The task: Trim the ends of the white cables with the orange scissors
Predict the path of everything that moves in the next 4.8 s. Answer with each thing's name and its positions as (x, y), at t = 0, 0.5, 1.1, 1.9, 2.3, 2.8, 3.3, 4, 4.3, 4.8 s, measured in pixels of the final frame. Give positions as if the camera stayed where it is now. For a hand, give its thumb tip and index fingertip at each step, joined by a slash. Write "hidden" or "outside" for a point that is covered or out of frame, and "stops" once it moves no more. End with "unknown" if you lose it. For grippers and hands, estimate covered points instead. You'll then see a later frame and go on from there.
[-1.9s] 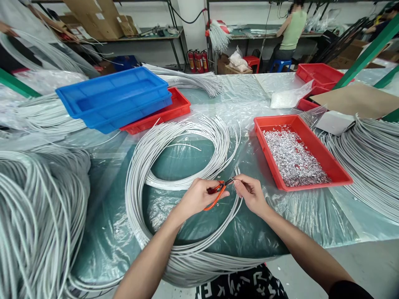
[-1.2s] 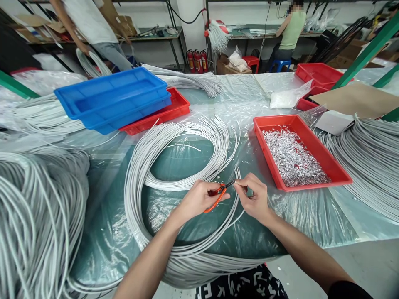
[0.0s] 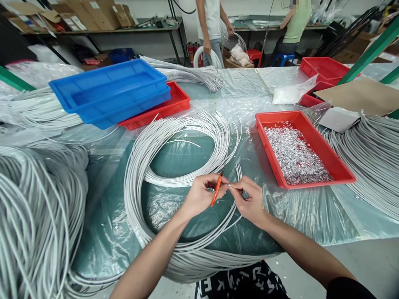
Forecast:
white cable: (241, 216) (240, 217) (238, 216) (240, 215) (242, 214) (244, 216) (243, 217) (241, 204) (242, 208) (242, 208)
left hand: (233, 190)/(229, 187) (233, 191)/(227, 189) (231, 190)/(224, 190) (231, 191)/(228, 186) (230, 193)/(228, 190) (222, 190)/(221, 194) (220, 191)/(213, 195) (227, 190)/(216, 192) (227, 192)/(210, 195) (229, 193)/(210, 197)
right hand: (231, 186)/(231, 193) (231, 187)/(228, 194) (228, 188)/(226, 193) (231, 185)/(229, 194) (229, 186)/(227, 196) (229, 187)/(233, 198) (228, 186)/(231, 195) (240, 172)/(239, 185) (238, 174)/(241, 190) (237, 176)/(243, 192)

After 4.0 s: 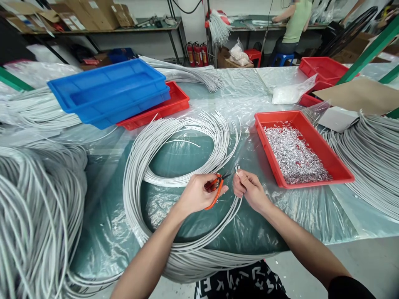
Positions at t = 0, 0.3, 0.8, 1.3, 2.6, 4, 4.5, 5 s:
orange-handled scissors: (217, 186) (219, 189) (219, 189) (219, 189) (219, 190) (213, 190) (211, 188) (210, 192)
white cable: (239, 204) (241, 207) (241, 208) (240, 207) (239, 204) (240, 218) (241, 216) (245, 222)
left hand: (226, 190)/(215, 192) (226, 192)/(209, 195) (228, 193)/(209, 197) (229, 193)/(210, 197) (227, 194)/(210, 198) (226, 186)/(222, 187) (224, 183)/(213, 189) (228, 190)/(217, 197)
right hand: (238, 172)/(238, 185) (237, 174)/(240, 190) (236, 176)/(242, 192) (237, 176)/(241, 191) (234, 179)/(230, 188) (227, 186)/(229, 193) (221, 187)/(225, 192) (227, 198)/(226, 197)

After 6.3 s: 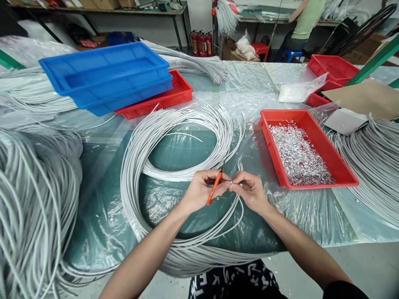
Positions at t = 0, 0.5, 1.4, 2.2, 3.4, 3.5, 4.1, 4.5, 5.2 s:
orange-handled scissors: (216, 184) (213, 183) (216, 184) (214, 184) (214, 183) (213, 183) (215, 183) (213, 177) (210, 182)
left hand: (234, 188)/(231, 186) (233, 188)/(228, 186) (232, 188)/(226, 186) (231, 187)/(223, 186) (231, 185)/(227, 185) (230, 184)/(226, 185) (230, 183)/(224, 183) (220, 177)/(210, 179) (226, 178)/(218, 179)
right hand: (228, 186)/(234, 189) (228, 185)/(233, 190) (230, 182)/(230, 188) (228, 183)/(228, 188) (232, 180)/(227, 187) (232, 179)/(229, 185) (230, 183)/(235, 186) (233, 177)/(235, 182) (231, 181)/(232, 179)

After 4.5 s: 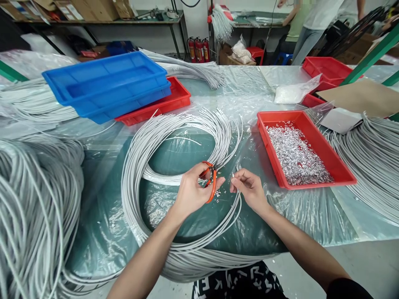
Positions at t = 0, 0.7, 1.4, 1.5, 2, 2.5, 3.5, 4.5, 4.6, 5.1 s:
orange-handled scissors: (211, 179) (209, 184) (214, 187) (214, 187) (212, 187) (209, 184) (215, 182) stops
white cable: (240, 207) (241, 208) (242, 214) (242, 215) (244, 219) (242, 218) (243, 207) stops
left hand: (219, 179)/(209, 182) (225, 180)/(217, 182) (229, 185)/(222, 185) (228, 185)/(222, 187) (230, 187)/(222, 188) (228, 185)/(221, 189) (219, 182)/(215, 183) (221, 184)/(209, 192) (221, 184)/(210, 193) (223, 185)/(212, 190)
right hand: (231, 179)/(234, 184) (229, 183)/(230, 182) (224, 187)/(228, 190) (223, 187)/(227, 191) (225, 192)/(218, 195) (224, 196)/(219, 176) (229, 182)/(226, 173) (231, 182)/(229, 180) stops

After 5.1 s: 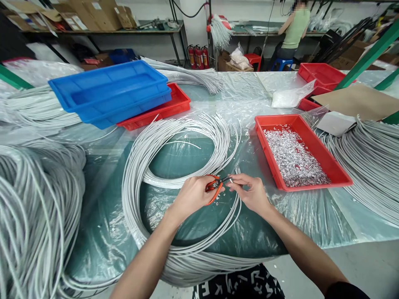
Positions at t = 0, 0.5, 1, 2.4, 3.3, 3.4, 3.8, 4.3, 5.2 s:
orange-handled scissors: (216, 186) (215, 185) (216, 190) (216, 188) (211, 189) stops
white cable: (241, 208) (241, 208) (240, 209) (242, 214) (241, 214) (241, 215) (240, 217) stops
left hand: (222, 187)/(211, 193) (219, 186)/(212, 191) (222, 192)/(214, 201) (223, 189)/(215, 196) (226, 188)/(218, 195) (226, 189)/(219, 194) (224, 190)/(215, 200) (228, 191)/(219, 194) (224, 188)/(217, 194)
right hand: (228, 184)/(228, 180) (229, 183)/(228, 184) (229, 186)/(227, 185) (224, 189)/(223, 200) (223, 194)/(220, 198) (225, 191)/(219, 197) (226, 206)/(215, 180) (227, 189)/(224, 204) (222, 198)/(219, 183)

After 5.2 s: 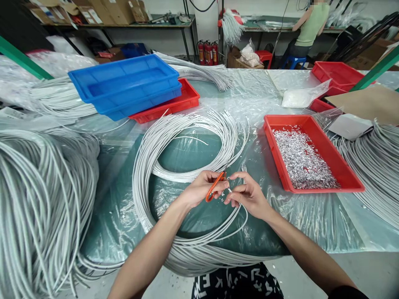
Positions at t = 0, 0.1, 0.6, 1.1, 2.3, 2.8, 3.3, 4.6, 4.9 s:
white cable: (247, 215) (247, 214) (249, 207) stops
left hand: (232, 185)/(224, 190) (231, 184)/(224, 189) (227, 180)/(217, 184) (223, 185)/(219, 190) (236, 193)/(230, 193) (229, 185)/(225, 192) (223, 181)/(222, 181) stops
right hand: (230, 194)/(227, 180) (231, 194)/(225, 180) (238, 186)/(233, 178) (240, 185)/(235, 177) (236, 188)/(234, 180) (236, 188)/(231, 176) (239, 180)/(235, 172) stops

